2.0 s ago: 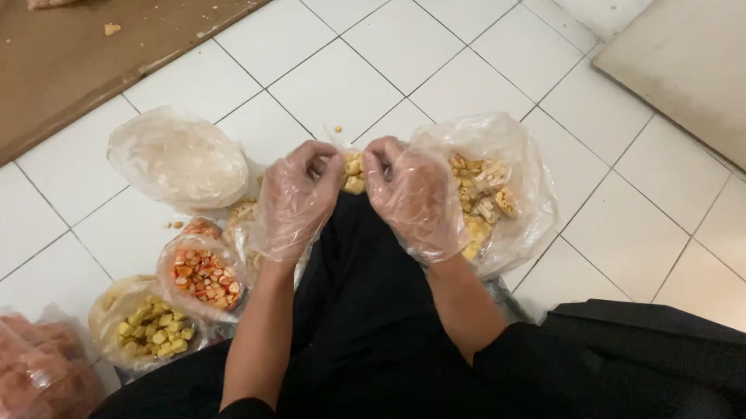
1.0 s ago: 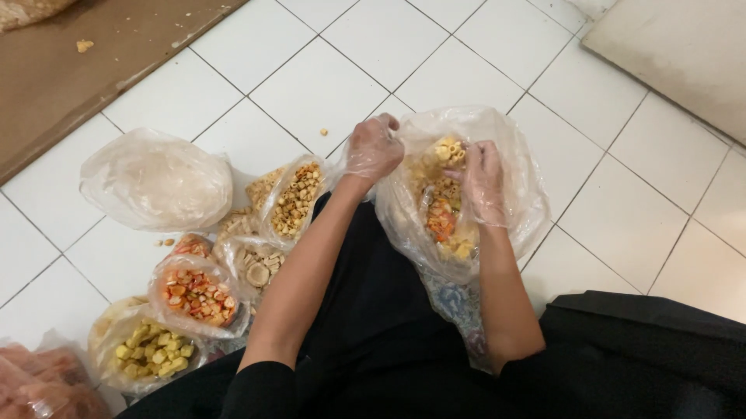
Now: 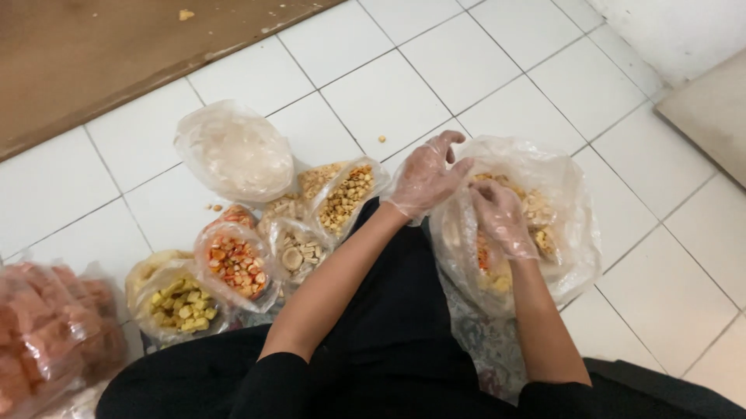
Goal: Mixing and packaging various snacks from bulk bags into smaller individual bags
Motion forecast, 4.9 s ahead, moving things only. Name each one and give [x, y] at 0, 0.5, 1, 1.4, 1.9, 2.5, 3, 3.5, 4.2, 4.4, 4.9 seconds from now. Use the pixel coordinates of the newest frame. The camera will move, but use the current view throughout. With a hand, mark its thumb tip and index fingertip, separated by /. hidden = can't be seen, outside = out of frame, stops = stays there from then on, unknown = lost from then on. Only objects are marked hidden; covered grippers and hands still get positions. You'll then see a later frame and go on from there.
small clear plastic bag: hidden hidden hidden [223, 116] [207, 259] [230, 279] [244, 282] [242, 282] [245, 282] [233, 287] [235, 285]
left hand: [469, 163]/[462, 142] [271, 234]/[258, 213] [198, 281]/[186, 271] [205, 281]/[193, 274] [167, 296]/[179, 265] [191, 288]/[189, 281] [210, 281]/[209, 273] [206, 285]/[212, 279] [204, 291]/[210, 286] [174, 299]/[181, 297] [181, 301]/[182, 298]
right hand: [471, 194]/[471, 188] [381, 229]/[379, 226] [234, 152]/[220, 140] [212, 145]/[223, 147] [199, 276]/[214, 277] [260, 283]/[262, 262] [276, 277]/[272, 275] [276, 272]/[272, 271] [281, 266]/[278, 264] [270, 271]/[271, 268] [280, 261]/[278, 260]

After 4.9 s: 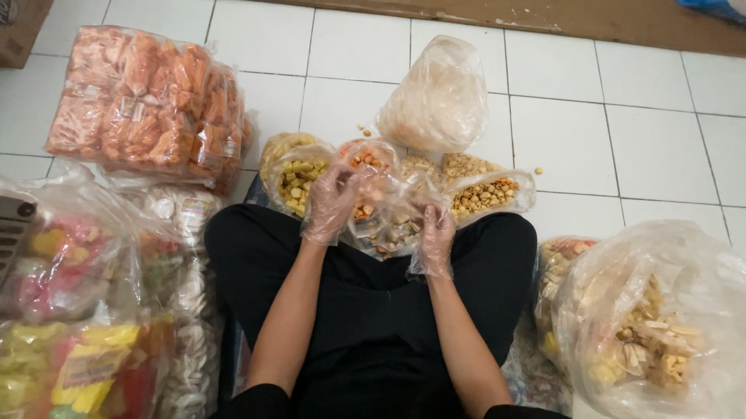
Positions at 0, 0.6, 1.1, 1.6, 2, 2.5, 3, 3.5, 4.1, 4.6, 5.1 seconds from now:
small clear plastic bag: [389, 196] [390, 193] [385, 190] [384, 187] [379, 186] [340, 193] [283, 187] [256, 192] [268, 190] [280, 188] [278, 186]
left hand: [356, 176]/[357, 175] [361, 181]/[363, 176] [349, 173]/[353, 172] [346, 171]/[350, 176] [334, 162]/[336, 155] [298, 189]/[292, 134] [244, 161]/[254, 149] [214, 172]/[257, 165] [225, 176]/[249, 183] [235, 179]/[264, 166] [232, 176]/[261, 169]
right hand: [428, 204]/[425, 203] [431, 204]/[426, 203] [430, 205]/[421, 203] [437, 206]/[421, 200] [436, 208]/[421, 197] [391, 220]/[372, 210] [307, 232]/[301, 199] [253, 212]/[250, 198] [288, 187]/[288, 197] [270, 191]/[269, 196] [275, 188]/[277, 184]

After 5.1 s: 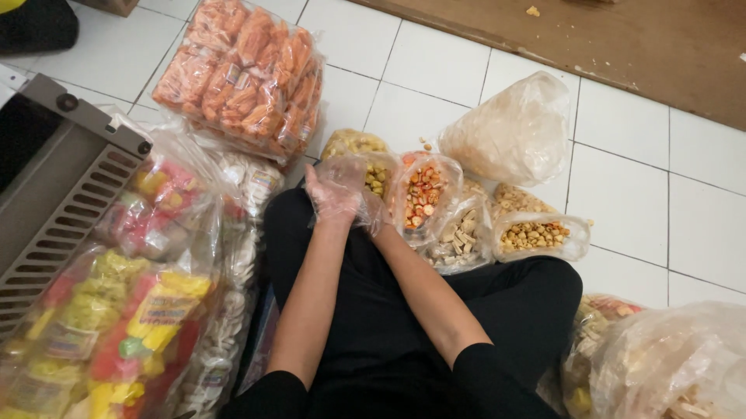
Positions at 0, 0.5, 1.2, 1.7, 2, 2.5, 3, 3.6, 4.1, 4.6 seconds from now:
small clear plastic bag: [346, 179] [346, 179] [348, 174] [348, 176] [347, 177] [351, 175] [353, 173] [357, 171] stops
handful of yellow snack pieces: hidden hidden [407, 168] [383, 176] [379, 176] [369, 176] [363, 174] [363, 179] [360, 182] [357, 175]
left hand: [307, 160]/[334, 160] [305, 161]/[335, 160] [307, 163]/[336, 161] [315, 163]/[343, 154] [317, 162]/[342, 155] [331, 167]/[358, 163] [327, 166]/[359, 164] [332, 167]/[361, 162] [333, 171]/[363, 166] [331, 157]/[365, 157]
right hand: [352, 181]/[353, 177] [355, 177]/[361, 168] [399, 171]/[409, 165] [357, 179]/[368, 165] [358, 179]/[363, 164] [365, 175]/[358, 157] [363, 174]/[360, 149] [381, 156]/[385, 128] [368, 164]/[385, 125] [372, 158]/[377, 148]

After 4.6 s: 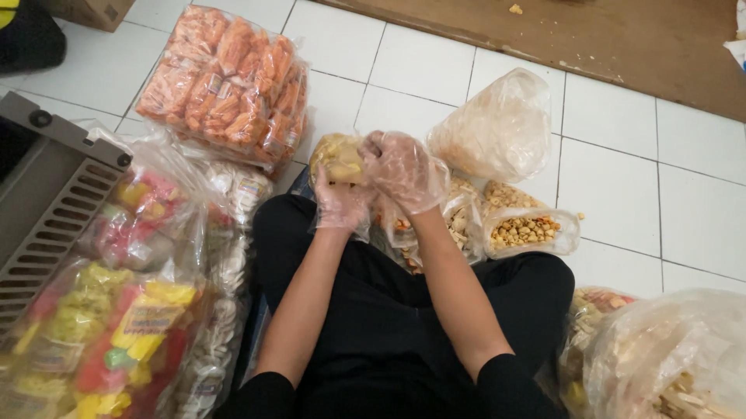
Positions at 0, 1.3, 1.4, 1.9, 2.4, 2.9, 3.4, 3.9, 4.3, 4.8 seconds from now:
small clear plastic bag: [350, 166] [371, 131] [376, 133] [382, 128] [384, 132] [379, 135] [383, 132] [382, 130] [375, 132] [376, 128]
handful of yellow snack pieces: [345, 172] [376, 157] [378, 159] [378, 152] [387, 157] [376, 160] [374, 157] [369, 153] [383, 159] [380, 155]
left hand: [319, 156]/[353, 155] [375, 170]/[361, 153] [374, 171]/[360, 155] [376, 167]/[363, 153] [378, 168]/[379, 174] [378, 168]/[363, 151] [369, 167]/[358, 148] [364, 161]/[355, 145] [387, 176]/[377, 165] [382, 165]/[380, 164]
right hand: [358, 155]/[363, 144] [370, 169]/[389, 135] [372, 168]/[391, 133] [380, 160]/[393, 134] [363, 163]/[386, 133] [365, 145]/[379, 137] [369, 150]/[380, 141] [374, 150]/[379, 140] [373, 156]/[383, 138] [366, 155]/[380, 131]

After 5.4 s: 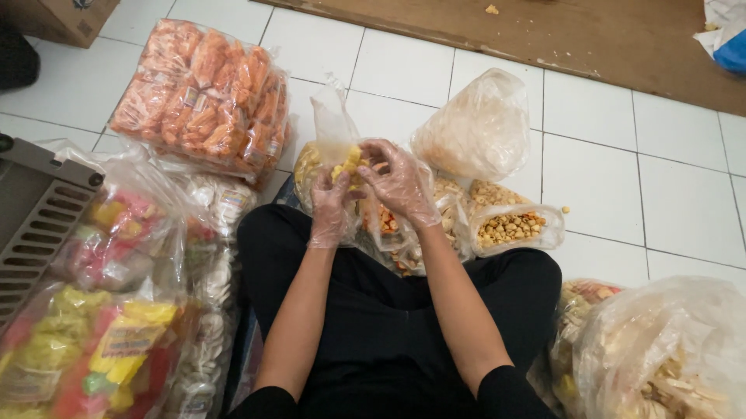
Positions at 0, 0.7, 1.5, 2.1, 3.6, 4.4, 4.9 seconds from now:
small clear plastic bag: [337, 137] [329, 141] [333, 147] [343, 144] [347, 147] [348, 147] [356, 147]
handful of yellow snack pieces: [347, 165] [350, 164] [354, 170] [358, 166] [357, 169] [356, 173] [359, 177]
left hand: [347, 170]/[344, 163] [348, 174]/[340, 161] [340, 168]/[341, 158] [346, 168]/[340, 159] [343, 166]/[347, 161] [352, 170]/[346, 162] [362, 180]/[348, 160]
right hand: [354, 168]/[359, 143] [346, 178]/[346, 159] [343, 187]/[355, 166] [348, 182]/[355, 157] [358, 167]/[356, 152] [354, 164]/[375, 143] [359, 163]/[381, 131]

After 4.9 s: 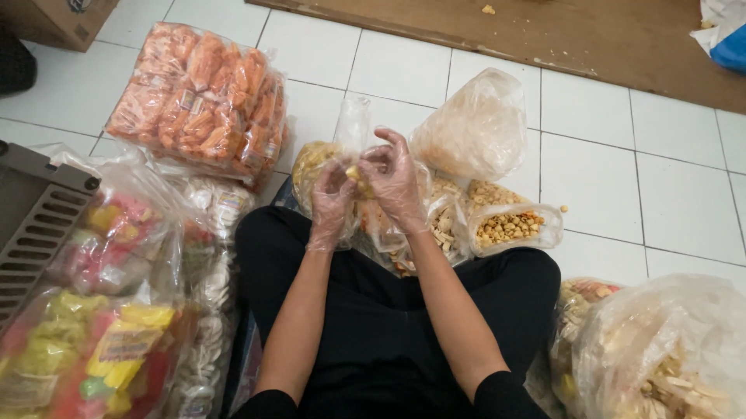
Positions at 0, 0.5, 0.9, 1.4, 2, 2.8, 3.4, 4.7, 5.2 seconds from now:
small clear plastic bag: [352, 148] [358, 154] [366, 161] [373, 186] [355, 175] [340, 178] [303, 163] [317, 169] [320, 169]
handful of yellow snack pieces: [356, 177] [364, 185] [362, 191] [361, 196] [342, 177] [330, 182] [303, 181] [320, 181] [321, 181]
left hand: [359, 181]/[345, 160] [359, 177]/[356, 170] [355, 173]/[353, 175] [351, 168]/[345, 161] [303, 164]/[331, 168] [308, 162]/[329, 162] [278, 173]/[302, 166] [291, 169]/[317, 168] [293, 170]/[319, 168]
right hand: [355, 163]/[377, 131] [362, 160]/[380, 129] [358, 161]/[395, 112] [403, 160]/[409, 167] [367, 177]/[371, 176] [355, 206]/[356, 173] [355, 169]/[352, 166] [378, 211]/[378, 195] [345, 201]/[341, 189]

